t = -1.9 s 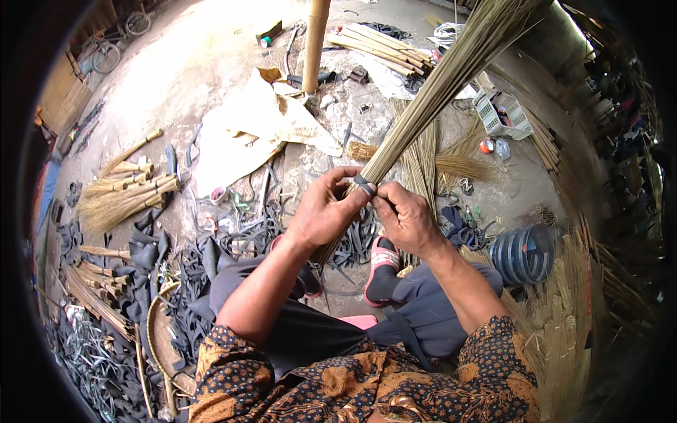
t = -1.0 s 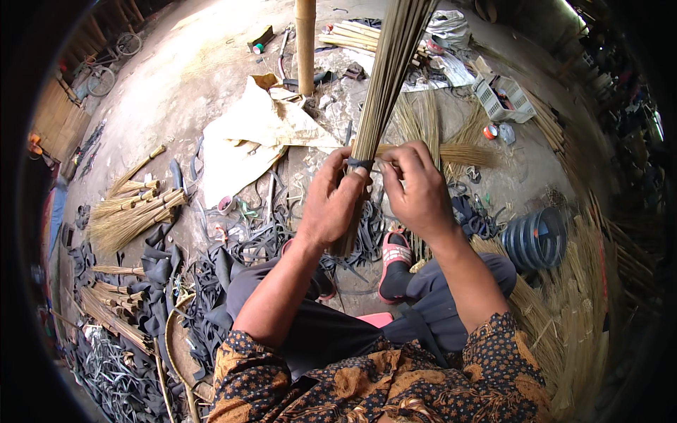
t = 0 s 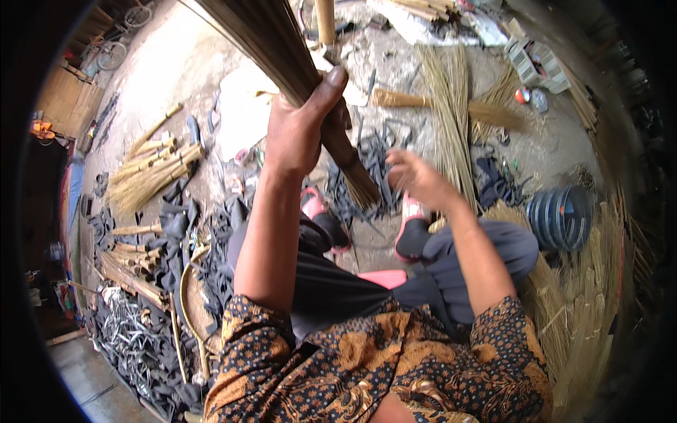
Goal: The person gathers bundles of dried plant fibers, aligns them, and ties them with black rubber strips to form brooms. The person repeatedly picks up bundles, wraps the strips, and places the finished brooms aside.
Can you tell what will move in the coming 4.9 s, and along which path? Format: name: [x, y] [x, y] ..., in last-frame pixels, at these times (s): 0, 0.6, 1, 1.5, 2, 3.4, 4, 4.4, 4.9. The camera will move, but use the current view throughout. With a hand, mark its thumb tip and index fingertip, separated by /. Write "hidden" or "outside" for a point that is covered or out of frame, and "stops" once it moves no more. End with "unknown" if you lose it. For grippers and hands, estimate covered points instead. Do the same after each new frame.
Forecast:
dried fiber bundle: [294, 74] [323, 126] [270, 96] [80, 172] hidden hidden hidden hidden hidden
dried fiber bundle: [450, 132] [450, 132] [450, 132] [450, 132] [450, 132] [437, 121] [433, 118] stops
left hand: [337, 79]/[337, 103] [366, 207]/[359, 213] [355, 167]/[351, 172] [114, 128]/[124, 113] [257, 106]/[262, 105] [281, 126]/[276, 125] [287, 128]/[280, 128] [290, 130]/[282, 129] [288, 135]/[284, 131]
right hand: [387, 181]/[389, 154] [421, 198]/[419, 197] [414, 219]/[415, 208] [404, 196]/[408, 195] [440, 169]/[466, 168] [430, 179]/[447, 174] [430, 176]/[451, 169] [428, 176]/[449, 171] [425, 178]/[440, 172]

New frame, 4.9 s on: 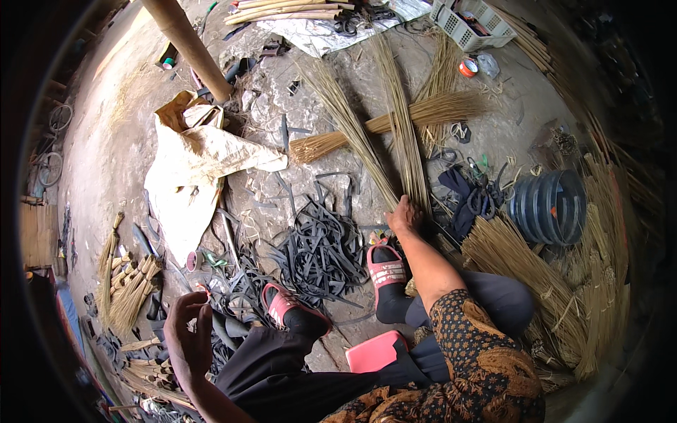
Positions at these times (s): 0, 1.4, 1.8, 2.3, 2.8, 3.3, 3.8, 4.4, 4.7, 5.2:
dried fiber bundle: [365, 151] [140, 295] [196, 302] [374, 203] [407, 283] [409, 240] [425, 170] [322, 271] [324, 262] [286, 268]
left hand: [206, 307]/[201, 298] [332, 413]/[264, 351] [346, 352]/[334, 345] [349, 359]/[299, 307] [390, 362]/[381, 349] [394, 354]/[386, 342] [381, 325]/[366, 308] [379, 365]/[375, 355] [380, 361]/[376, 347] [365, 346]/[354, 334]
right hand: [386, 214]/[401, 202] [321, 318]/[326, 303] [317, 338]/[313, 328] [340, 285]/[341, 285] [361, 384]/[332, 319] [344, 327]/[337, 307] [345, 291]/[344, 278] [357, 341]/[345, 322] [362, 316]/[359, 310] [363, 349]/[366, 346]

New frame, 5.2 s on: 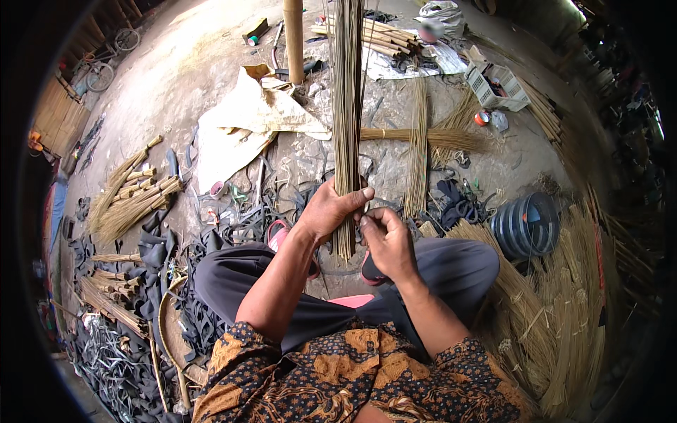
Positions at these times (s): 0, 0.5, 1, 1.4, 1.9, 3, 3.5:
dried fiber bundle: [347, 127] [414, 135] [410, 108] [345, 97] [332, 107] [313, 101] [304, 125]
left hand: [372, 193]/[364, 194] [377, 247]/[378, 239] [341, 187]/[330, 178] [293, 160]/[280, 156] [281, 163]/[267, 160] [273, 164]/[260, 159] [266, 178]/[254, 166]
right hand: [364, 219]/[365, 222] [389, 155]/[372, 145] [371, 125]/[351, 120] [360, 201]/[361, 207] [351, 216]/[356, 215] [338, 237]/[344, 240] [321, 248]/[326, 247]

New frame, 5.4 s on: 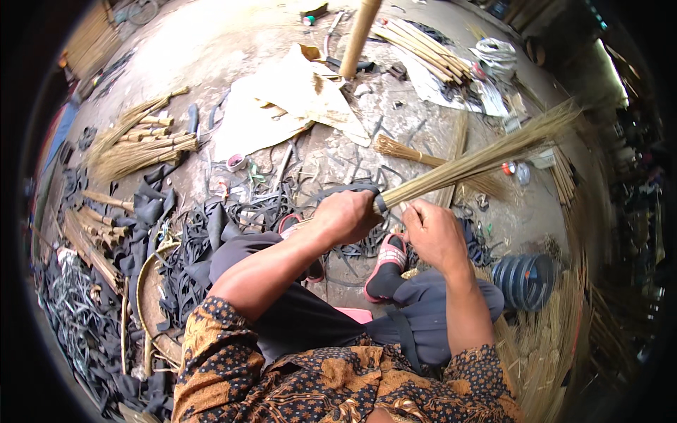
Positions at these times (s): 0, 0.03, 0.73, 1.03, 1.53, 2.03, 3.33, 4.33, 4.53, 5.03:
dried fiber bundle: [450, 172] [445, 174] [415, 153] [429, 135] [458, 172] [426, 182] [457, 165] [470, 178] [474, 177] [455, 174]
left hand: [378, 220]/[363, 207] [378, 219]/[364, 208] [361, 192]/[354, 180] [363, 202]/[353, 190] [393, 234]/[376, 221] [373, 207]/[366, 200] [380, 211]/[363, 194] [388, 221]/[377, 205] [383, 219]/[375, 202] [370, 216]/[365, 197]
right hand: [403, 209]/[408, 208] [400, 204]/[406, 202] [387, 216]/[378, 218] [397, 237]/[397, 244] [401, 210]/[398, 200] [384, 199]/[381, 203] [393, 211]/[382, 210] [410, 230]/[409, 209] [393, 204]/[396, 179] [374, 211]/[382, 211]

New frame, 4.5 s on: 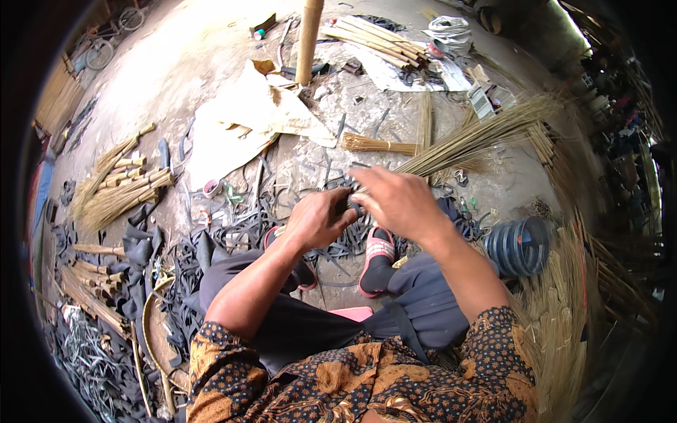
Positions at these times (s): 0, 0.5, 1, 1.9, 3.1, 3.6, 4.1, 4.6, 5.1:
dried fiber bundle: [439, 155] [420, 156] [395, 108] [371, 108] [278, 176] [284, 143] [290, 146] [47, 157] hidden
black rubber strip: [357, 204] [339, 199] [344, 186] [346, 172] hidden hidden [349, 230] hidden hidden
left hand: [355, 215]/[345, 200] [344, 215]/[336, 197] [348, 185]/[346, 182] [356, 180]/[350, 165] [345, 231]/[339, 244] [339, 220]/[330, 230] [365, 231]/[351, 215] [84, 144]/[92, 150] [244, 149]/[240, 151]
right hand: [361, 199]/[358, 174] [344, 210]/[354, 207] [356, 200]/[363, 196] [364, 192]/[369, 171] [392, 239]/[390, 231] [362, 261]/[373, 241] [360, 265]/[366, 236] [369, 246]/[372, 231] [491, 233]/[490, 222]

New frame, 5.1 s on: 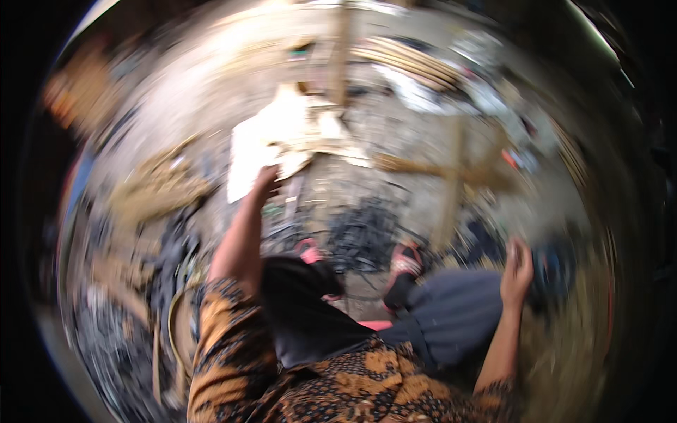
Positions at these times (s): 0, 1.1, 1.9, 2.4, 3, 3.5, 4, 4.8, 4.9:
dried fiber bundle: hidden outside outside [552, 249] [473, 218] [527, 192] [567, 267] [393, 189] [387, 202]
left hand: [280, 165]/[278, 167] [332, 174]/[324, 178] [333, 177]/[324, 181] [515, 203]/[509, 187] [517, 173]/[506, 173] [522, 234]/[517, 187] [429, 252]/[433, 234] [398, 239]/[393, 244] [395, 249]/[391, 253]
right hand: [511, 251]/[511, 240] outside outside [500, 295]/[514, 289] [429, 275]/[452, 257] [489, 232]/[508, 221] [582, 262]/[582, 260] [474, 237]/[464, 236] [418, 234]/[410, 244]

